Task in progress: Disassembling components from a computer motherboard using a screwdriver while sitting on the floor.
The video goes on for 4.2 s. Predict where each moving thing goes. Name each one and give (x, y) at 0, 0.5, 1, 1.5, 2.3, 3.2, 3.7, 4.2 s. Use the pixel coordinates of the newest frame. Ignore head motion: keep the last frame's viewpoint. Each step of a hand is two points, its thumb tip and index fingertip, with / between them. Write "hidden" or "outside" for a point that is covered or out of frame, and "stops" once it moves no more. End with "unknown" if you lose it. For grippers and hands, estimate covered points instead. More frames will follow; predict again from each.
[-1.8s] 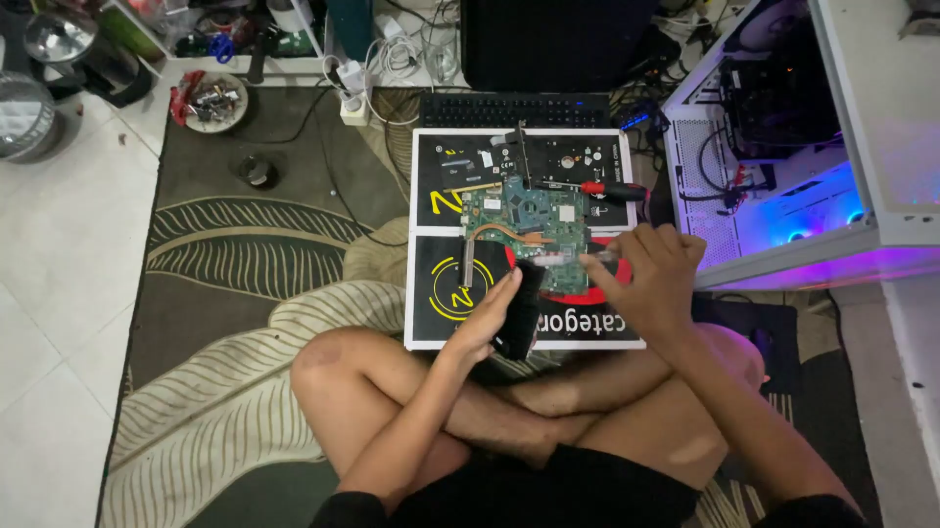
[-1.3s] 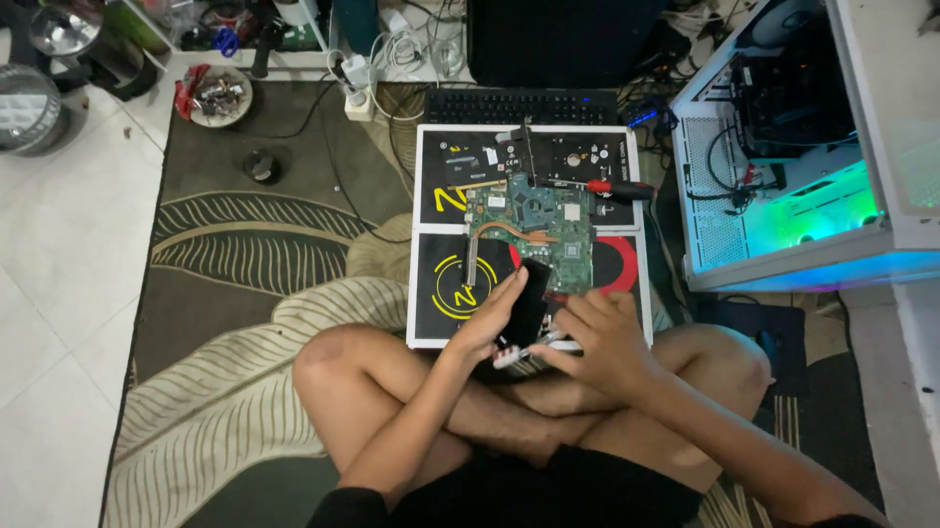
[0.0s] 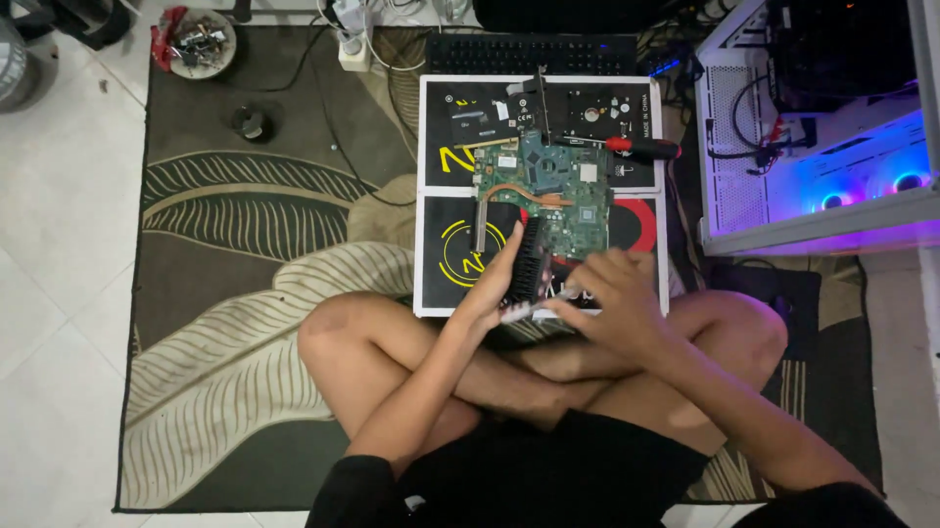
toothbrush: (551, 302) (548, 331) (554, 310) (563, 270) (580, 243) (579, 256) (568, 271) (561, 296)
left hand: (523, 222)/(542, 252) (512, 215)/(537, 257) (508, 216)/(532, 255) (512, 217)/(531, 255) (520, 221)/(541, 263) (534, 229)/(536, 227) stops
right hand: (545, 305)/(572, 292) (536, 329)/(566, 316) (546, 310)/(570, 303) (556, 273)/(580, 277) (579, 238)/(603, 244) (564, 252)/(600, 253) (562, 293)/(578, 281) (548, 291)/(580, 286)

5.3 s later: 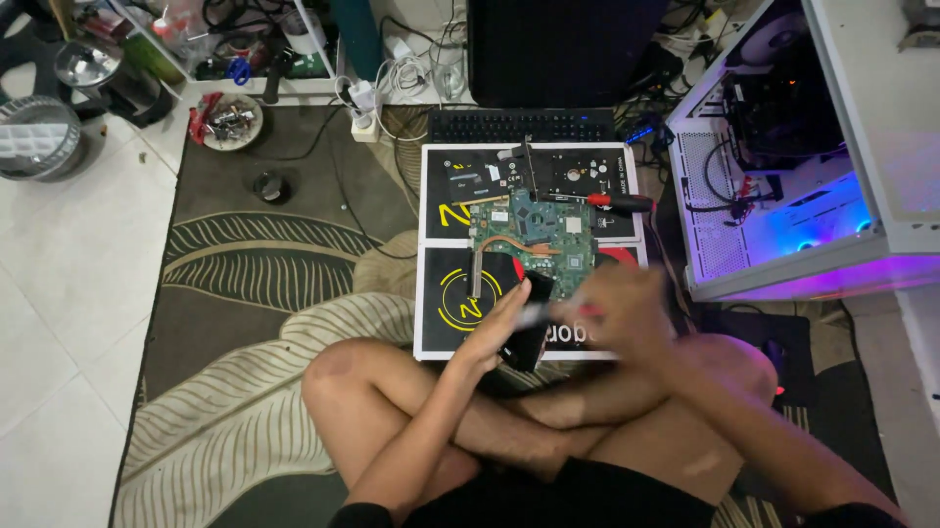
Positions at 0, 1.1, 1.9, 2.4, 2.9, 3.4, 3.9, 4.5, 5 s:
black finned heatsink: (529, 323) (525, 314) (518, 311) (514, 301) (513, 303) (518, 307) (516, 306) (527, 314) (528, 315)
toothbrush: (564, 309) (557, 350) (561, 347) (574, 327) (556, 334) (547, 352) (540, 350) (547, 341) (569, 296)
left hand: (524, 281)/(529, 279) (522, 271)/(536, 305) (505, 264)/(531, 299) (490, 265)/(525, 291) (495, 267)/(528, 279) (502, 265)/(536, 282) (502, 264)/(533, 281) (521, 277)/(540, 288) (526, 281)/(540, 286)
right hand: (563, 315)/(582, 303) (548, 352)/(572, 337) (555, 348)/(573, 340) (566, 328)/(589, 321) (549, 333)/(571, 328) (535, 346)/(559, 335) (528, 352)/(552, 335) (535, 341)/(559, 327) (559, 298)/(584, 300)

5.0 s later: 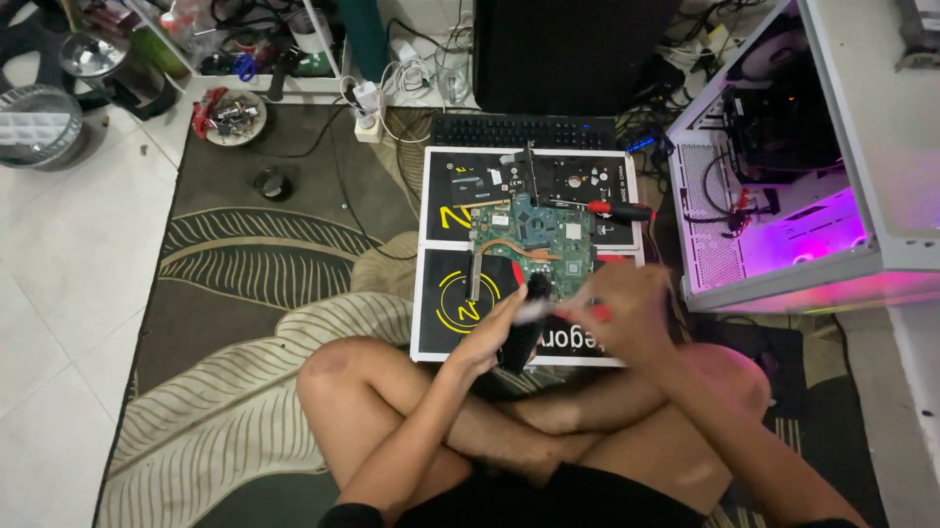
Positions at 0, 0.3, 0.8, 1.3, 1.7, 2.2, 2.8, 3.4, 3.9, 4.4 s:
toothbrush: (566, 304) (552, 316) (574, 284) (562, 319) (573, 299) (551, 332) (540, 351) (545, 358) (572, 316) (561, 317)
right hand: (556, 305)/(580, 308) (542, 316)/(567, 311) (566, 285)/(595, 280) (552, 316)/(579, 315) (566, 300)/(596, 295) (552, 338)/(565, 333) (538, 346)/(565, 329) (535, 357)/(562, 341) (569, 320)/(585, 317) (551, 317)/(576, 315)

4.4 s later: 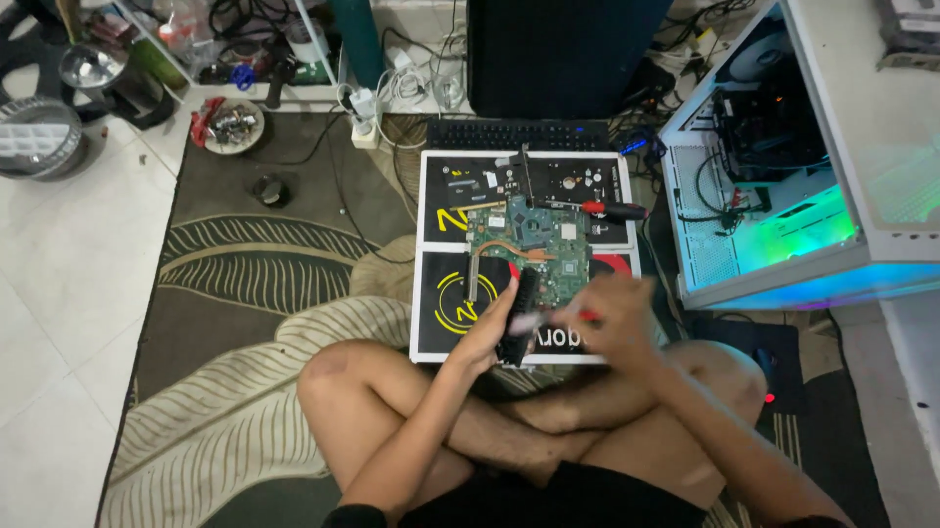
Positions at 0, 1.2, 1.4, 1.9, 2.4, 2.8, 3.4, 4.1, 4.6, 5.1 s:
black finned heatsink: (519, 317) (521, 320) (523, 321) (519, 320) (522, 316) (525, 316) (524, 313) (529, 300) stops
toothbrush: (560, 315) (544, 330) (562, 303) (579, 288) (544, 342) (544, 349) (624, 238) (601, 296) (587, 307) (573, 314)
left hand: (516, 277)/(534, 297) (517, 280)/(534, 299) (522, 284)/(537, 293) (518, 286)/(534, 289) (512, 284)/(525, 284) (518, 283)/(530, 281) (523, 277)/(527, 275) (530, 278)/(518, 263) (517, 268)/(529, 280) (522, 273)/(535, 282)
right hand: (550, 315)/(575, 313) (537, 332)/(561, 324) (552, 303)/(582, 309) (575, 283)/(602, 284) (533, 339)/(564, 332) (531, 354)/(564, 338) (618, 245)/(636, 254) (590, 290)/(607, 300) (573, 301)/(592, 308) (556, 314)/(584, 315)

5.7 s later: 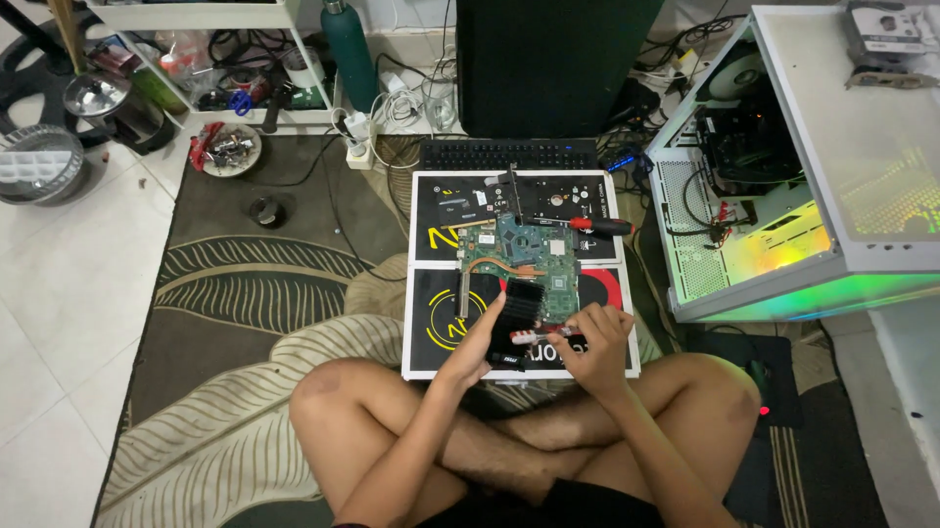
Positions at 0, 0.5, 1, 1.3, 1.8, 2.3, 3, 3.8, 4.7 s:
toothbrush: (557, 333) (555, 335) (556, 336) (556, 335) (556, 335) (555, 336) (555, 336) (554, 336) (580, 303)
right hand: (541, 334)/(569, 334) (539, 336)/(568, 337) (539, 333)/(568, 335) (539, 332)/(567, 335) (538, 332)/(567, 334) (539, 332)/(566, 335) (539, 332)/(565, 336) (537, 336)/(565, 335) (567, 303)/(588, 305)

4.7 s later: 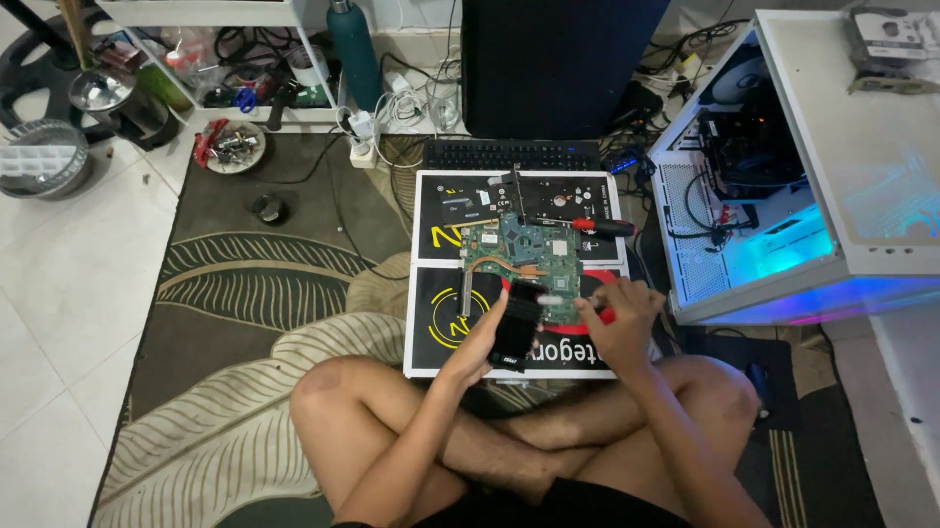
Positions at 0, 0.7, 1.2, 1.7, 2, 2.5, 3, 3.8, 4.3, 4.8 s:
toothbrush: (585, 302) (566, 317) (562, 330) (565, 328) (561, 345) (568, 319) (557, 331) (568, 307) (551, 330) (546, 335)
left hand: (508, 291)/(523, 298) (510, 291)/(524, 299) (510, 294)/(526, 304) (508, 293)/(524, 309) (506, 298)/(521, 311) (519, 289)/(528, 307) (523, 286)/(521, 300) (525, 286)/(527, 299) (520, 292)/(522, 304) (489, 286)/(533, 297)
right hand: (572, 301)/(593, 304) (555, 317)/(584, 309) (549, 330)/(580, 327) (554, 330)/(583, 323) (555, 343)/(578, 339) (558, 320)/(590, 313) (551, 336)/(573, 325) (562, 305)/(594, 304) (537, 334)/(568, 328) (539, 345)/(561, 320)

